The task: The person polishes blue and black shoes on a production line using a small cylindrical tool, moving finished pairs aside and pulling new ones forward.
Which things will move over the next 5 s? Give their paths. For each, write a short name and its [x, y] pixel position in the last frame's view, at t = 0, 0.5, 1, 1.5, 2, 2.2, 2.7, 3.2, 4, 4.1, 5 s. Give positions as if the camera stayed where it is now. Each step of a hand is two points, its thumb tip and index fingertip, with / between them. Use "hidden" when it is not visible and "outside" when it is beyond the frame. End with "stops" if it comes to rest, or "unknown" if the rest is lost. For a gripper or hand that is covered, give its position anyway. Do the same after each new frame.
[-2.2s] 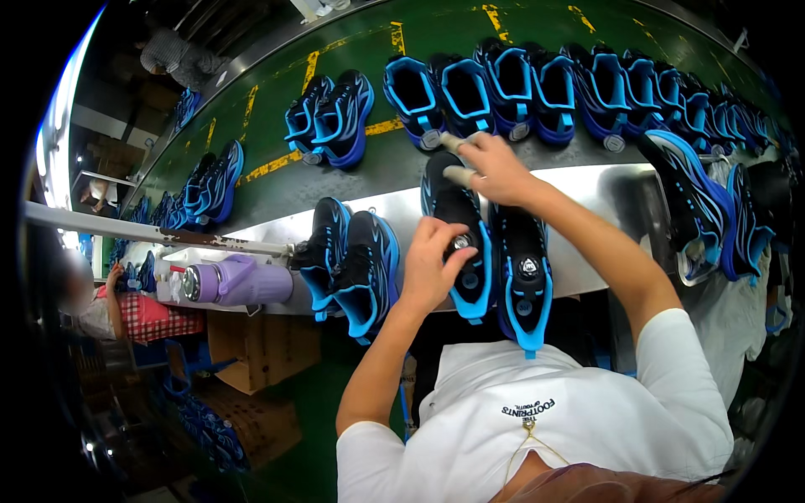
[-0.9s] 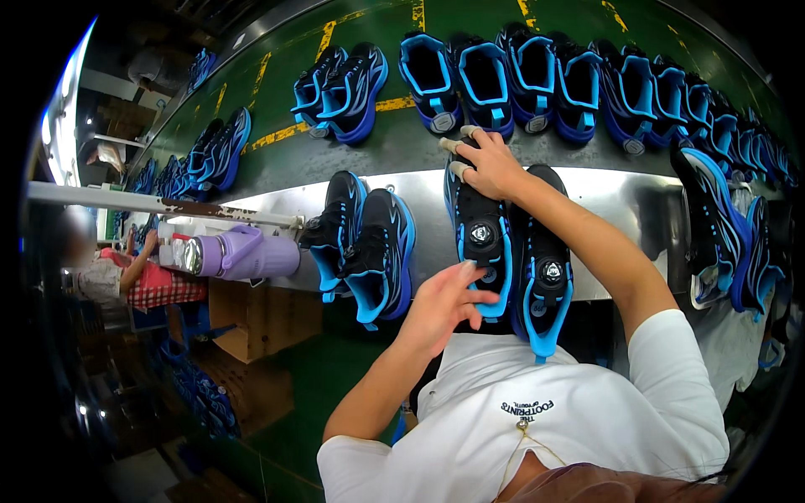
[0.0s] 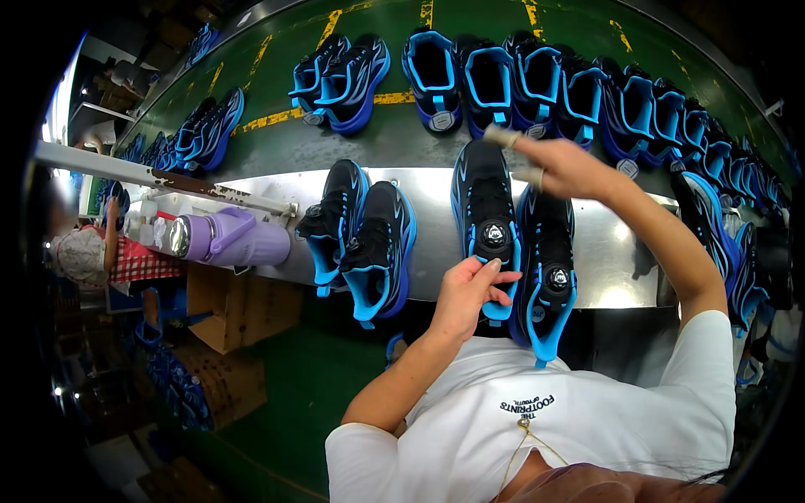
black and blue sneaker: [487, 226] [492, 231] [457, 213] [457, 167] [362, 54] [383, 54] stops
black and blue sneaker: [548, 267] [548, 267] [520, 262] [511, 253] [415, 88] [426, 86] stops
black and blue sneaker: [431, 79] [431, 79] [431, 79] [425, 29] outside [629, 163] [529, 265] [527, 258] [528, 266] [528, 266] [536, 263]
black and blue sneaker: [487, 86] [487, 86] [472, 84] [485, 35] outside [690, 149] [599, 288] [590, 281] [594, 296] stops
left hand: [494, 260]/[505, 265] [517, 302]/[496, 276] [486, 293]/[498, 231] [468, 276]/[496, 212] [405, 54]/[394, 27] [513, 174]/[499, 110] [531, 262]/[545, 220] [529, 278]/[548, 259] [546, 267]/[544, 241] [544, 264]/[542, 244] [544, 274]/[553, 254]
right hand: [514, 180]/[493, 129] [546, 164]/[537, 119] [496, 120]/[488, 74] [462, 35]/[474, 39] [683, 18]/[688, 37] [681, 215]/[682, 202] [610, 301]/[624, 257] [594, 301]/[590, 276] [591, 308]/[583, 281] [597, 298]/[589, 278] [599, 315]/[591, 292]

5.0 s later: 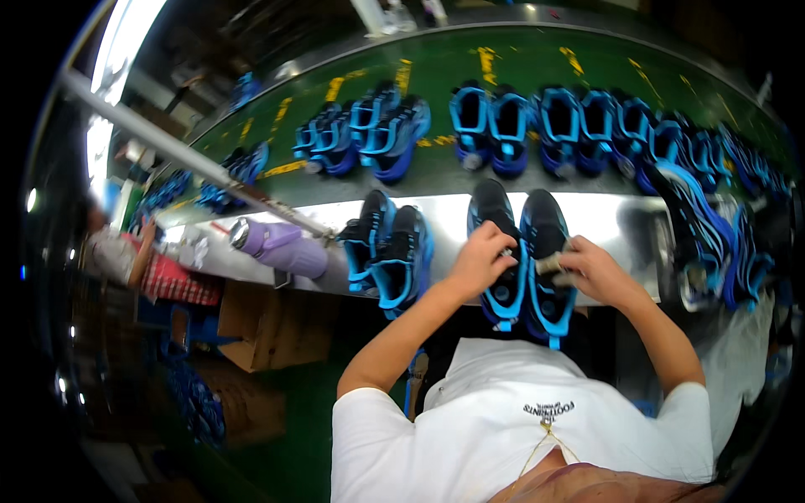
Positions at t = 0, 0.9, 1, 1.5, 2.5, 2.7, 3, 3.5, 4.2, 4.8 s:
black and blue sneaker: [497, 251] [498, 245] [498, 245] [503, 248] [513, 241] [516, 239] [523, 237] [529, 232] [570, 229] [570, 229]
black and blue sneaker: [547, 264] [545, 257] [549, 257] [553, 259] [557, 258] [559, 256] [562, 256] [565, 257] [572, 260] [581, 258]
left hand: [507, 261]/[511, 244] [558, 308]/[562, 303] [551, 313]/[558, 311] [512, 257]/[520, 240] [512, 260]/[518, 240] [515, 257]/[519, 239] [518, 255]/[523, 233] [522, 260]/[526, 241] [579, 278]/[584, 287] [591, 267]/[572, 262]
right hand: [558, 288]/[544, 267] [552, 278]/[523, 246] [549, 273]/[526, 247] [560, 287]/[562, 269] [562, 281]/[567, 262] [563, 284]/[563, 260] [566, 281]/[568, 260] [571, 286]/[571, 263] [553, 233]/[547, 221] [583, 293]/[577, 236]

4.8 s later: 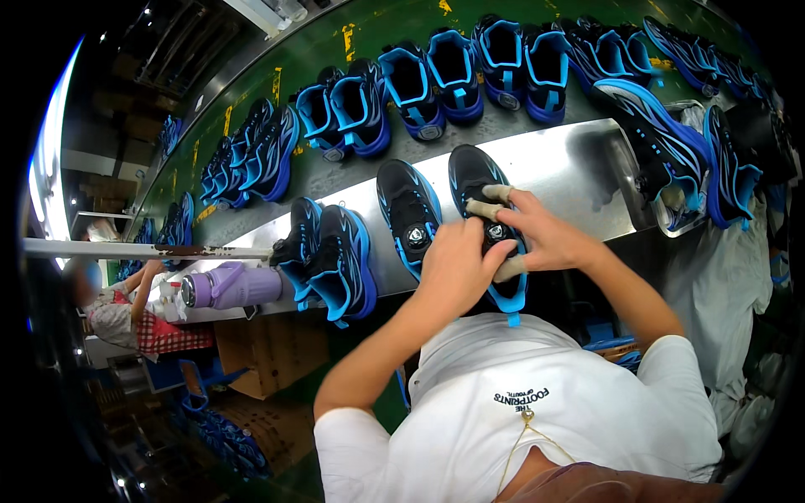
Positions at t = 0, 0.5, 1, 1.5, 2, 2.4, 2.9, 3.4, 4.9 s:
black and blue sneaker: [414, 231] [414, 231] [414, 231] [414, 231] [414, 231] [428, 220] [436, 221] [455, 205] [399, 86]
black and blue sneaker: [489, 229] [495, 228] [500, 224] [502, 222] [504, 217] [510, 219] [510, 219] [518, 219] [445, 87]
black and blue sneaker: [361, 108] [361, 108] [361, 108] [361, 108] [361, 108] [361, 108] [361, 108] [361, 108] [388, 107]
black and blue sneaker: [411, 92] [411, 92] [411, 92] [411, 92] [411, 92] [411, 92] [411, 92] [400, 88] [500, 56]
black and blue sneaker: [455, 77] [455, 77] [455, 77] [455, 77] [455, 77] [455, 77] [455, 77] [443, 66] [544, 55]
left hand: [500, 239]/[481, 236] [501, 248]/[493, 230] [511, 262]/[524, 256] [515, 259]/[524, 254] [510, 263]/[514, 249] [455, 234]/[449, 208] [452, 235]/[453, 213] [526, 272]/[522, 259] [355, 157]/[340, 165]
right hand: [500, 269]/[480, 204] [511, 256]/[493, 213] [521, 244]/[502, 220] [524, 238]/[508, 212] [525, 225]/[505, 197] [438, 187]/[424, 167] [441, 189]/[425, 173] [407, 136]/[410, 106] [533, 184]/[523, 140]

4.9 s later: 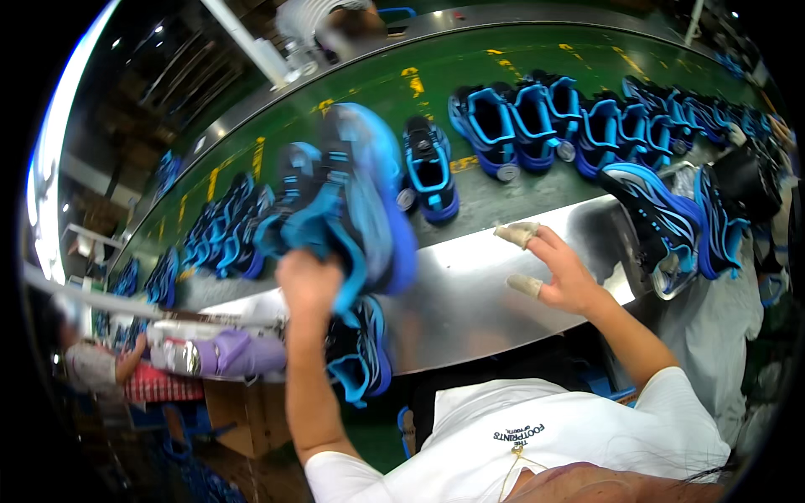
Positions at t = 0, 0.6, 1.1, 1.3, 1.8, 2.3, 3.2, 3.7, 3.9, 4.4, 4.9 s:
black and blue sneaker: [299, 207] [452, 321] [454, 311] [456, 309] [464, 313] [473, 315] [494, 314] [485, 294] [482, 292] stops
black and blue sneaker: [362, 207] [517, 308] [527, 305] [527, 304] [533, 302] [540, 303] [558, 305] [554, 292] [552, 291] [557, 287] [557, 284]
left hand: [331, 257]/[317, 263] [458, 329]/[450, 305] [456, 320]/[465, 301] [468, 318]/[476, 303] [470, 314]/[481, 290] [483, 313]/[481, 295] [538, 301]/[554, 279] [501, 299]/[498, 285] [504, 298]/[500, 288] [509, 299]/[510, 285] [567, 309]/[569, 312]
right hand: [512, 289]/[502, 243] [515, 318]/[496, 305] [535, 318]/[515, 296] [541, 321]/[524, 310] [553, 324]/[529, 308] [556, 331]/[540, 306] [575, 317]/[554, 306] [569, 308]/[559, 291] [564, 308]/[560, 291] [567, 304]/[565, 288] [566, 297]/[541, 279]

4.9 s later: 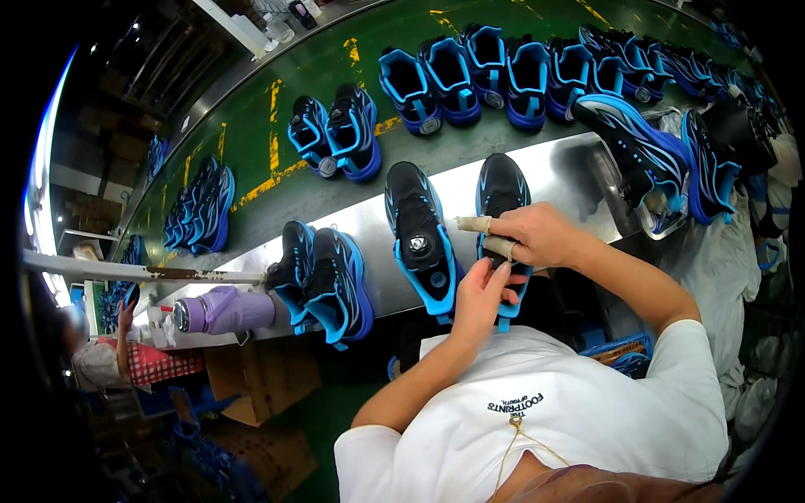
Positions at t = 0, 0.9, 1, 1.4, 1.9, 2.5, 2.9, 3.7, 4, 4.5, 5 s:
left hand: [506, 264]/[513, 267] [510, 262]/[519, 266] [512, 261]/[520, 265] [507, 262]/[520, 267] [513, 260]/[523, 272] [517, 261]/[528, 267] [517, 256]/[524, 267] [510, 256]/[524, 262] [524, 235]/[497, 233] [529, 247]/[507, 236] [508, 269]/[515, 270]
right hand: [507, 250]/[477, 230] [516, 230]/[484, 183] [508, 250]/[469, 221] [514, 227]/[481, 184] [519, 229]/[482, 190] [513, 252]/[476, 227] [489, 184]/[476, 165] [523, 222]/[505, 198] [514, 262]/[505, 200] [515, 260]/[507, 210] [527, 254]/[507, 228]

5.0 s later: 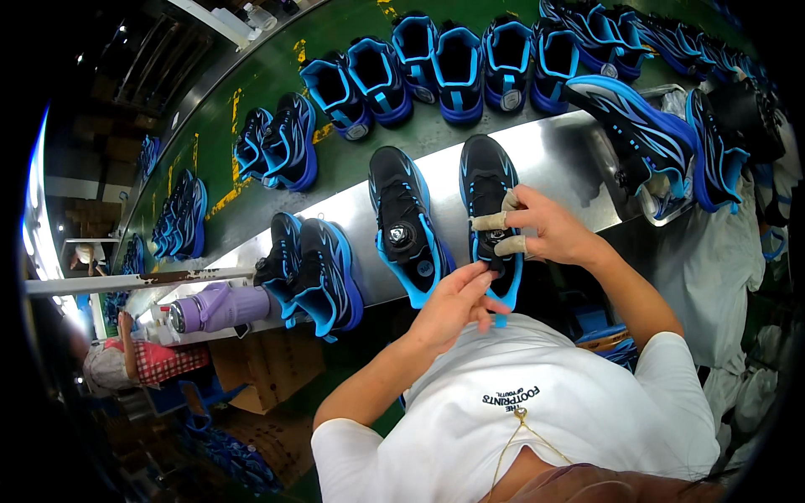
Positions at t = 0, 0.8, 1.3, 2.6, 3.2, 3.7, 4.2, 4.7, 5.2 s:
black and blue sneaker: [405, 226] [404, 231] [412, 229] [430, 227] [428, 230] [425, 232] [430, 234] [440, 240] [445, 239]
black and blue sneaker: [634, 135] [655, 142] [676, 151] [662, 141] stops
left hand: [486, 270]/[496, 268] [399, 239]/[392, 229] [419, 239]/[415, 226] [434, 256]/[445, 254] [447, 258]/[461, 258] [450, 260]/[465, 255] [435, 270]/[440, 272] [446, 261]/[444, 230] [430, 267]/[434, 259]
right hand: [507, 252]/[485, 224] [642, 136]/[626, 76] [633, 119]/[627, 86] [440, 237]/[396, 216] [435, 250]/[391, 233] [434, 259]/[384, 251] [416, 197]/[394, 163] [406, 184]/[393, 151] [406, 181]/[393, 149]

